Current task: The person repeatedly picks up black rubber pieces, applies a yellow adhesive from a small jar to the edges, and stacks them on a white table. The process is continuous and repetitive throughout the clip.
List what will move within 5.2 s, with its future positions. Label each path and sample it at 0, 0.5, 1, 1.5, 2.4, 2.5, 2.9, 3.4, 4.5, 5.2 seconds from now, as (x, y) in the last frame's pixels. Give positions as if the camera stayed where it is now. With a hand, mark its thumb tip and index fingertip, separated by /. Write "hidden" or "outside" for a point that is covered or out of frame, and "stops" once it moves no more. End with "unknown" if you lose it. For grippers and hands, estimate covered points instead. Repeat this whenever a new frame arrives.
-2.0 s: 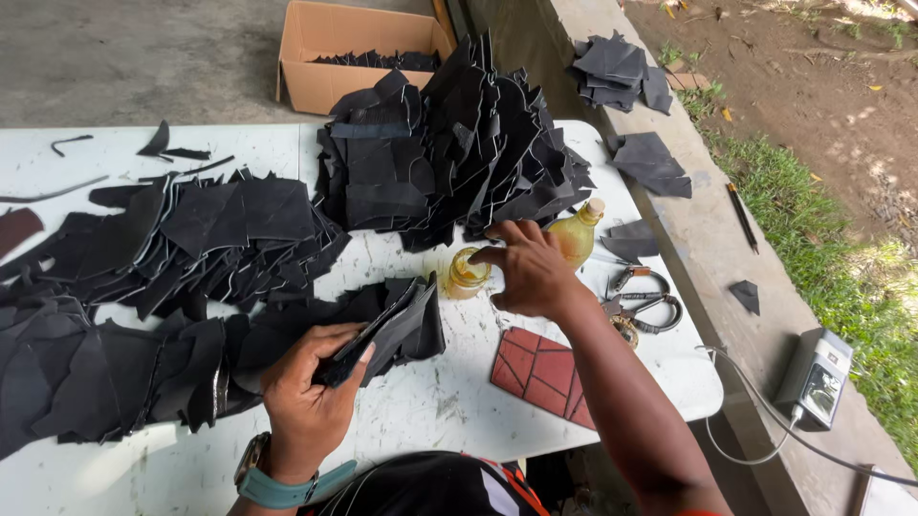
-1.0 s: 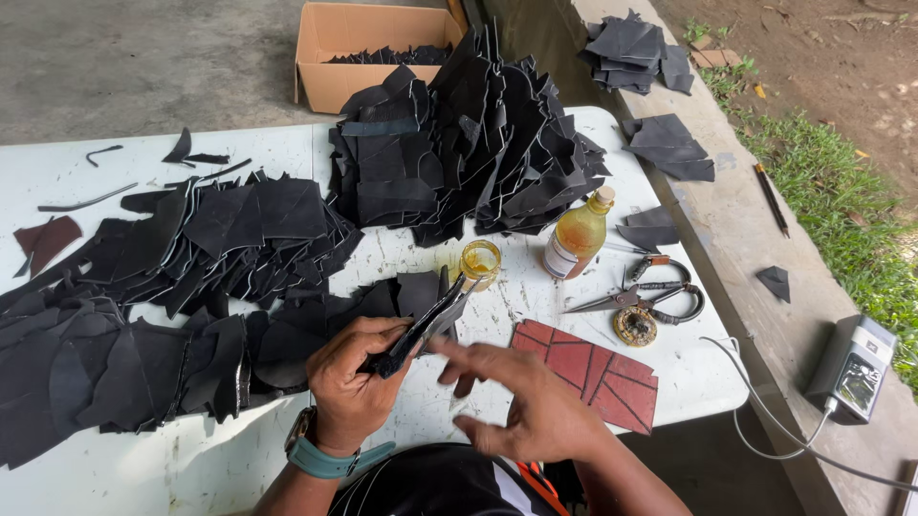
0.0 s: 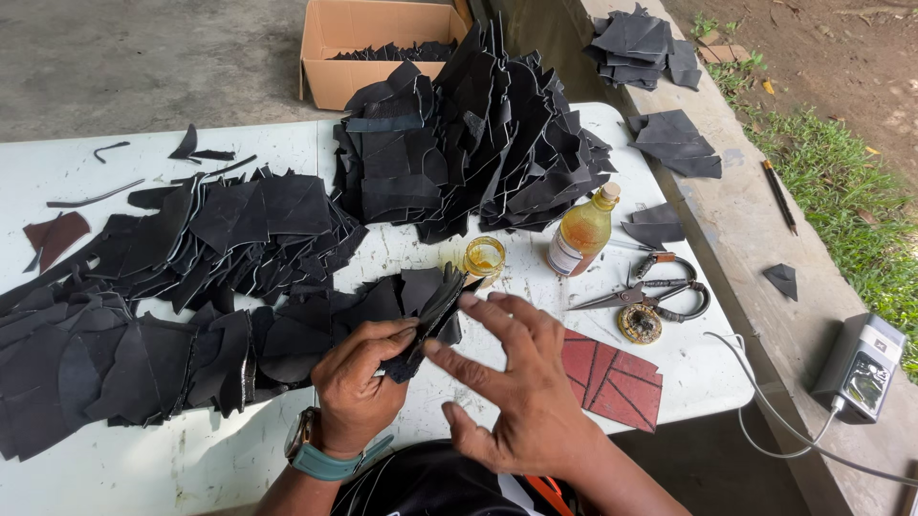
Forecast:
bunch of black rubber pieces: (427, 324) (433, 322) (429, 325) (432, 327) (422, 328) (419, 328) (423, 322) (422, 327) (279, 288) (2, 496)
left hand: (416, 342)/(407, 338) (409, 340)/(408, 337) (404, 349)/(404, 338) (403, 353)/(402, 350) (408, 344)/(391, 341) (410, 342)/(398, 340) (415, 336)/(393, 343) (416, 342)/(396, 347) (262, 291)/(245, 275) (47, 461)/(36, 455)
right hand: (446, 412)/(424, 352) (445, 399)/(428, 346) (434, 447)/(412, 388) (450, 426)/(435, 371) (459, 384)/(446, 319) (449, 398)/(432, 335) (438, 421)/(424, 357) (444, 380)/(434, 315) (519, 322)/(546, 253) (492, 330)/(520, 258)

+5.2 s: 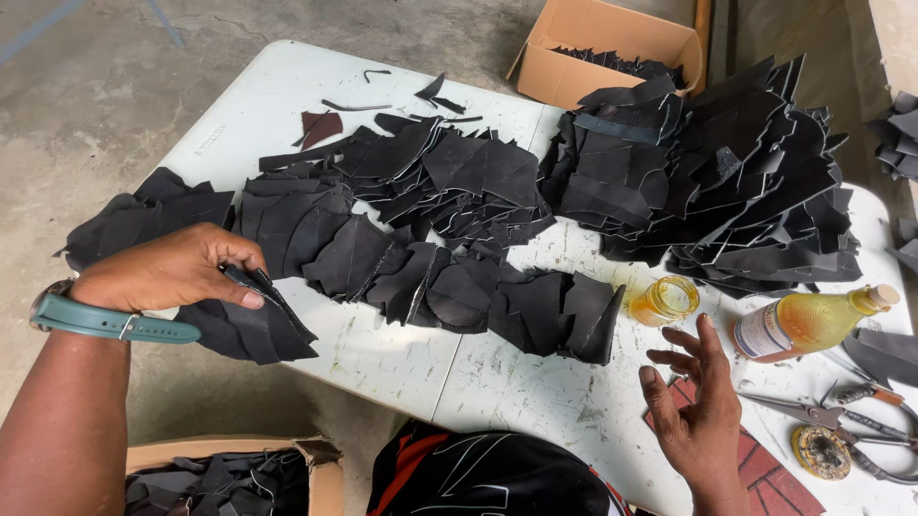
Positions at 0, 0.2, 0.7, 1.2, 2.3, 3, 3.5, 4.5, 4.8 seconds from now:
bunch of black rubber pieces: (258, 318) (253, 318) (311, 234) (322, 242) stops
bunch of black rubber pieces: (482, 166) (482, 166) (482, 166) (482, 166) (498, 141) (630, 337) (634, 340) (631, 349) (611, 322)
left hand: (270, 306)/(262, 299) (265, 314)/(261, 298) (318, 232)/(337, 214) (356, 201)/(365, 159) (490, 134)/(481, 139) (584, 316)/(583, 303) (586, 332)/(578, 333) (591, 337)/(583, 304) (566, 334)/(557, 326)
right hand: (645, 372)/(708, 314) (646, 370)/(707, 313) (640, 376)/(694, 318) (625, 381)/(673, 325) (614, 392)/(663, 335) (636, 339)/(701, 287) (661, 337)/(730, 298) (640, 345)/(699, 300) (664, 353)/(683, 294)

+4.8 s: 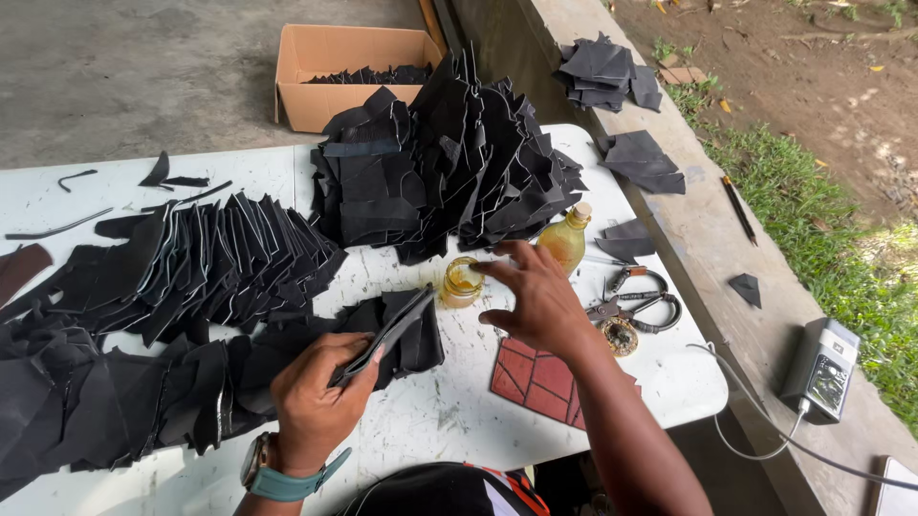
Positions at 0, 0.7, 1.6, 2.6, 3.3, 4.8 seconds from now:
bunch of black rubber pieces: (387, 335) (404, 334) (414, 345) (406, 348) (388, 348) (388, 337)
left hand: (377, 355)/(364, 353) (395, 353)/(379, 355) (394, 362)/(385, 368) (393, 357)/(379, 368) (378, 363)/(361, 377) (365, 359)/(360, 337)
right hand: (480, 321)/(471, 265) (519, 324)/(487, 292) (492, 363)/(471, 306) (460, 373)/(443, 308) (490, 290)/(476, 276) (525, 311)/(489, 281)

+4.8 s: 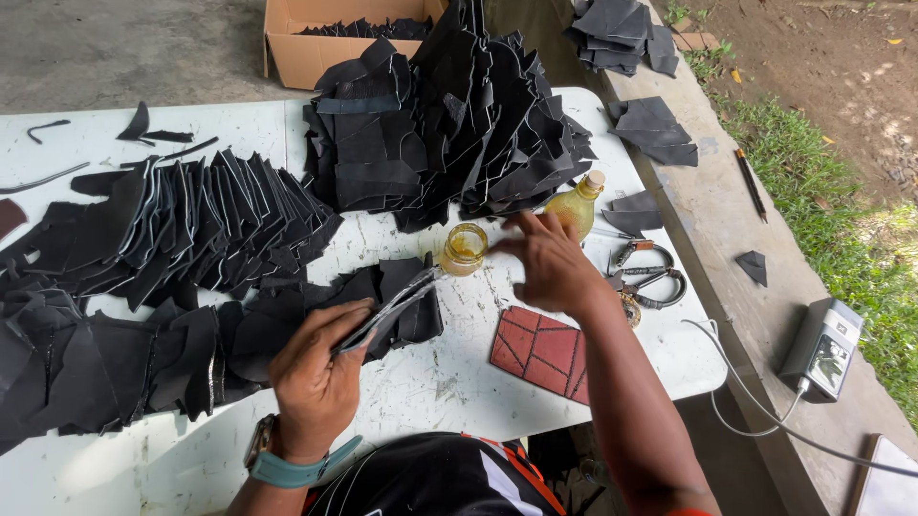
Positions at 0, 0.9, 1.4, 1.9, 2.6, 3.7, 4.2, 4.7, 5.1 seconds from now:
bunch of black rubber pieces: (390, 311) (418, 311) (419, 308) (422, 309) (421, 319) (417, 319) (420, 320) (209, 300) (43, 365)
left hand: (366, 333)/(361, 310) (386, 333)/(389, 308) (388, 329)/(386, 313) (385, 332)/(383, 319) (391, 335)/(381, 329) (377, 344)/(380, 325) (383, 334)/(379, 329) (166, 276)/(157, 264) (5, 339)/(3, 311)
right hand: (528, 289)/(492, 258) (436, 422)/(397, 357) (434, 417)/(405, 354) (429, 390)/(414, 316) (481, 344)/(486, 275) (412, 429)/(396, 380) (477, 338)/(478, 278) (505, 322)/(551, 246) (483, 332)/(516, 264)

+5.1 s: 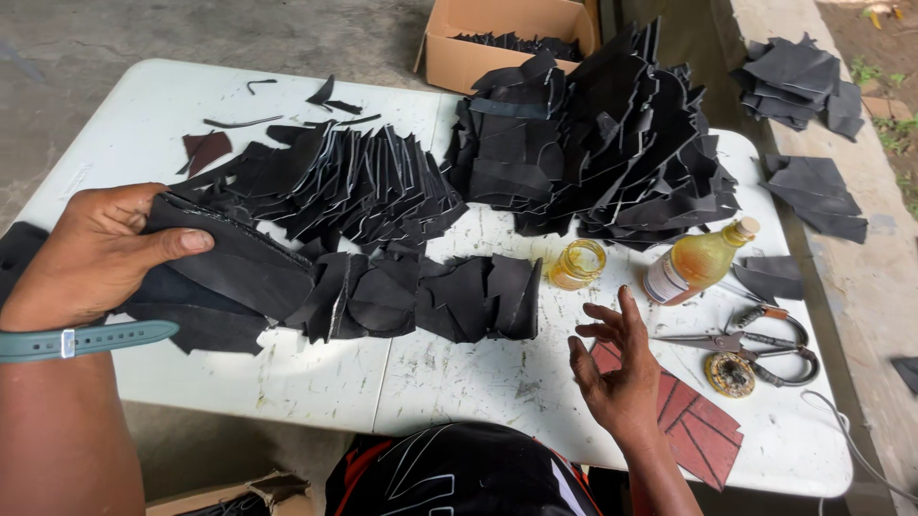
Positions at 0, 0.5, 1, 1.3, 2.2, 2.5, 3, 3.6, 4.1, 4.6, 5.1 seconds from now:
bunch of black rubber pieces: (222, 269) (302, 286) (319, 319) (409, 348) (447, 336) (471, 333) (428, 339) (419, 296) (470, 256) (393, 352) (434, 372)
left hand: (206, 242)/(208, 220) (285, 260)/(288, 252) (327, 299)/(331, 262) (429, 334)/(428, 319) (459, 313)/(456, 302) (486, 313)/(490, 298) (450, 326)/(450, 309) (432, 280)/(440, 265) (486, 239)/(487, 201) (415, 338)/(430, 308) (455, 356)/(459, 336)
right hand: (574, 345)/(627, 286) (543, 360)/(579, 299) (536, 362)/(565, 301) (526, 365)/(555, 303) (522, 360)/(547, 291) (530, 357)/(568, 283) (524, 353)/(546, 282) (538, 355)/(555, 286) (532, 353)/(558, 287) (528, 358)/(550, 286) (529, 351)/(551, 282)

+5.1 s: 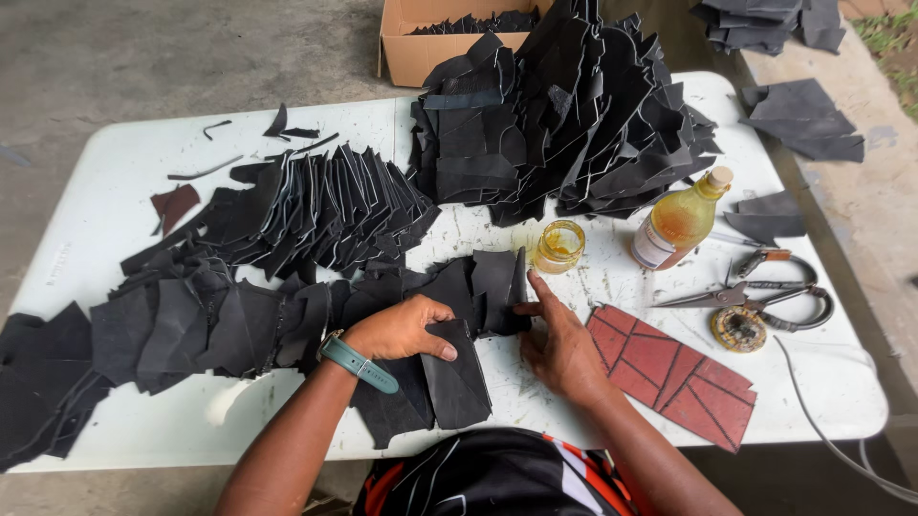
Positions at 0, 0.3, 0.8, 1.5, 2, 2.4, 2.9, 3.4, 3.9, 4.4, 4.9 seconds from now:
bunch of black rubber pieces: (438, 377) (387, 348) (388, 334) (480, 287) (499, 277) (493, 266) (496, 269) (485, 256) stops
bunch of black rubber pieces: (247, 202) (247, 202) (247, 202) (247, 202) (247, 202) (247, 202) (247, 202) (289, 194) (283, 196) (234, 129) (505, 287)
small glass jar of yellow adhesive: (558, 247) (558, 247) (558, 247) (562, 253) (562, 247) (581, 261) (593, 256) stops
left hand: (454, 358)/(457, 337) (394, 331)/(400, 308) (398, 310)/(398, 279) (494, 268)/(496, 239) (511, 259)/(514, 229) (509, 252)/(515, 221) (515, 254)/(509, 241) (287, 185)/(283, 191) (297, 216)/(292, 193) (210, 165)/(206, 146) (480, 329)/(487, 284)
right hand: (528, 341)/(536, 267) (539, 339)/(547, 270) (527, 338)/(537, 277) (559, 283)/(619, 210) (554, 275)/(610, 193) (594, 291)/(627, 210) (603, 295)/(628, 219) (601, 300)/(640, 221) (600, 306)/(632, 225) (601, 316)/(642, 237) (524, 281)/(572, 208)

